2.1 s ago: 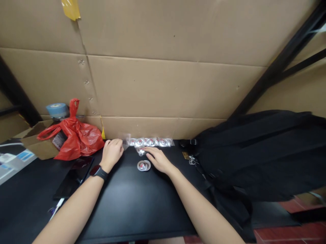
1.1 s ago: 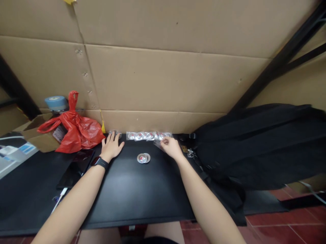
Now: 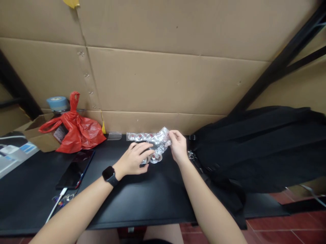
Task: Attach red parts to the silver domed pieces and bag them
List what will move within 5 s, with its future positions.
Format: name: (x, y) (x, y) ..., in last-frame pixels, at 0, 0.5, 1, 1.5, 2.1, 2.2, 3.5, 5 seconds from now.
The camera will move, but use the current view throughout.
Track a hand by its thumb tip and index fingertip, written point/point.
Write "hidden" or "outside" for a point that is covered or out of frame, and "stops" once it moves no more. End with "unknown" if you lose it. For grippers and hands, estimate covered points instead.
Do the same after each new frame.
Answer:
small clear plastic bag: (160, 141) (148, 146) (116, 136) stops
silver domed piece: (157, 157) (157, 157) (149, 159) (145, 148) (146, 150) (147, 151) (152, 159) (157, 157)
left hand: (147, 161)/(154, 152) (146, 154)/(148, 155) (120, 141)/(121, 138) (132, 148)/(133, 145) (142, 152)/(142, 152) (141, 152)/(141, 152) (142, 155)/(142, 157) (132, 154)/(132, 154)
right hand: (169, 132)/(167, 135) (150, 147)/(153, 139) (144, 165)/(141, 157) (142, 154)/(143, 145) (142, 157)/(142, 147) (144, 157)/(144, 146) (149, 154)/(146, 149) (158, 154)/(156, 150)

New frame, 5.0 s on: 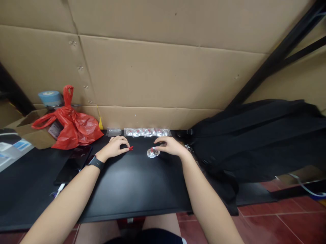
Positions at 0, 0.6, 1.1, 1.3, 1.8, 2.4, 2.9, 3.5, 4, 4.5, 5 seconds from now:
silver domed piece: (155, 151) (145, 144) (152, 139) (166, 142) (163, 147) hidden hidden hidden hidden hidden hidden
silver domed piece: (151, 154) (151, 154) (151, 154) (151, 154) (155, 153) (147, 154) (145, 151) (149, 151) (164, 146) (163, 149) (163, 151)
small red plastic part: hidden (142, 142) (136, 144) (130, 148) (128, 149) hidden hidden hidden hidden hidden hidden
small red plastic part: hidden hidden (155, 152) (155, 152) (155, 154) (146, 157) (145, 153) (139, 150) (130, 150) (128, 150) (121, 152)
left hand: (130, 149)/(130, 149) (140, 146)/(140, 144) (135, 145)/(133, 145) (129, 147)/(127, 147) (131, 145)/(130, 147) (144, 157)/(144, 157) (141, 151)/(140, 153) (138, 149)/(138, 151) (128, 149)/(128, 149) (128, 151)/(128, 151) (124, 147)/(123, 145)
right hand: (156, 149)/(154, 145) (143, 142)/(144, 144) (148, 146)/(150, 139) (163, 147)/(163, 142) (159, 153)/(155, 149) (145, 155)/(143, 155) (147, 154)/(146, 154) (151, 152)/(151, 152) (165, 144)/(163, 145) (162, 146)/(161, 145) (162, 141)/(159, 132)

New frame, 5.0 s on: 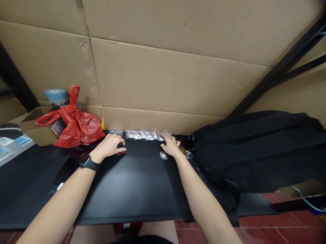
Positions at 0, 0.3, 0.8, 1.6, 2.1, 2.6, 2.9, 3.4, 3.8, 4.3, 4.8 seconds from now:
small clear plastic bag: (165, 136) (164, 137) (149, 151) (154, 140) (148, 149) (117, 131) (117, 129) (116, 133) stops
silver domed piece: hidden hidden (150, 145) (158, 135) (154, 141) (150, 146) (147, 148) (149, 144) (144, 146) (154, 141) (165, 153)
small red plastic part: hidden hidden hidden hidden hidden hidden hidden hidden (139, 146) (126, 144) (121, 152)
left hand: (125, 149)/(124, 146) (127, 147)/(127, 144) (123, 157)/(127, 150) (135, 152)/(141, 141) (144, 153)/(150, 153) (120, 138)/(121, 135) (121, 139)/(120, 136) (127, 141)/(128, 139) (139, 149)/(140, 147) (123, 144)/(124, 145) (122, 154)/(121, 150)
right hand: (163, 144)/(161, 135) (164, 141)/(162, 137) (152, 144)/(153, 145) (161, 134)/(163, 134) (149, 142)/(151, 139) (148, 148)/(145, 145) (147, 153)/(143, 149) (145, 148)/(145, 142) (140, 152)/(142, 143) (151, 150)/(150, 142) (166, 159)/(161, 151)

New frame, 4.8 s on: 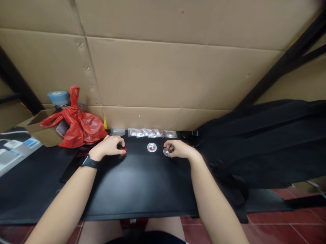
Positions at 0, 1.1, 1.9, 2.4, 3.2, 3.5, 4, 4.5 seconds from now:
small clear plastic bag: (171, 134) (171, 134) (171, 134) (169, 134) (157, 142) (154, 145) (157, 137) (152, 145)
silver domed piece: (152, 147) (143, 151) (167, 150) (167, 152) (167, 152) (167, 152) (167, 152) hidden
silver domed piece: hidden hidden hidden hidden (160, 140) (157, 142) (154, 146) (154, 147)
silver domed piece: hidden hidden hidden hidden (157, 143) (152, 154) stops
small red plastic part: (152, 148) (142, 154) (124, 149) (123, 148) hidden hidden hidden hidden
left hand: (124, 152)/(123, 148) (141, 154)/(142, 153) (122, 150)/(122, 149) (122, 151)/(122, 149) (122, 149)/(121, 147) (122, 149)/(122, 147) (129, 145)/(131, 139) (147, 150)/(152, 147)
right hand: (169, 156)/(164, 148) (142, 152)/(139, 153) (166, 145)/(165, 149) (172, 139)/(168, 133) (162, 135)/(163, 135) (158, 137)/(158, 138) (165, 130)/(164, 132) (153, 136)/(154, 139)

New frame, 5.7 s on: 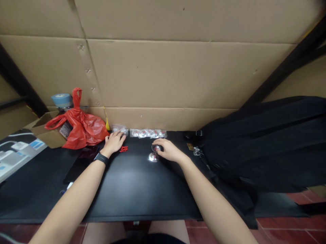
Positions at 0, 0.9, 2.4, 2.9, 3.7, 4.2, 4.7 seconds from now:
silver domed piece: (157, 148) (148, 147) (170, 151) (172, 152) (174, 152) hidden hidden
silver domed piece: (153, 157) (153, 157) (153, 157) (152, 157) (149, 147) (166, 146) (169, 150)
small red plastic part: hidden (146, 149) (137, 148) (136, 151) hidden hidden hidden
small red plastic part: hidden hidden hidden hidden (146, 147) (127, 144) (126, 147)
left hand: (125, 136)/(125, 134) (146, 152)/(149, 152) (135, 151)/(139, 149) (135, 150)/(137, 150) (146, 149)/(145, 150) (127, 145)/(125, 145) (127, 151)/(127, 147)
right hand: (157, 150)/(151, 146) (147, 152)/(145, 152) (166, 149)/(167, 149) (154, 160)/(152, 158) (146, 149)/(148, 148) (163, 153)/(161, 144) (169, 158)/(166, 149)

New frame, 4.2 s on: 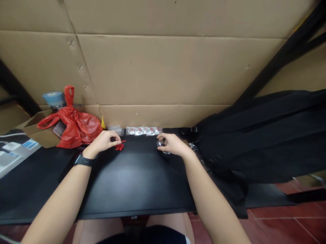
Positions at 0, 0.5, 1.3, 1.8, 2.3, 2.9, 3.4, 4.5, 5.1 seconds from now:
small clear plastic bag: hidden (153, 131) (151, 132) (146, 147) (146, 148) (151, 150) (152, 139) (142, 140) (115, 128)
silver domed piece: (161, 142) (165, 146) hidden hidden hidden hidden (164, 150) hidden hidden
silver domed piece: hidden hidden hidden (144, 147) (144, 148) (149, 153) (146, 157) stops
silver domed piece: hidden hidden hidden hidden hidden (153, 146) (155, 135) (150, 152) (150, 152)
left hand: (123, 142)/(121, 143) (123, 149)/(123, 145) (124, 148)/(127, 142) (125, 147)/(127, 142) (125, 148)/(128, 143) (127, 149)/(130, 145) (128, 149)/(132, 146) (136, 144)/(140, 145) (119, 132)/(119, 134)
right hand: (159, 150)/(157, 141) (164, 154)/(162, 145) (146, 144)/(146, 137) (146, 152)/(143, 144) (147, 153)/(146, 147) (153, 139)/(150, 138) (158, 130)/(157, 131) (150, 137)/(150, 133) (152, 138)/(150, 137)

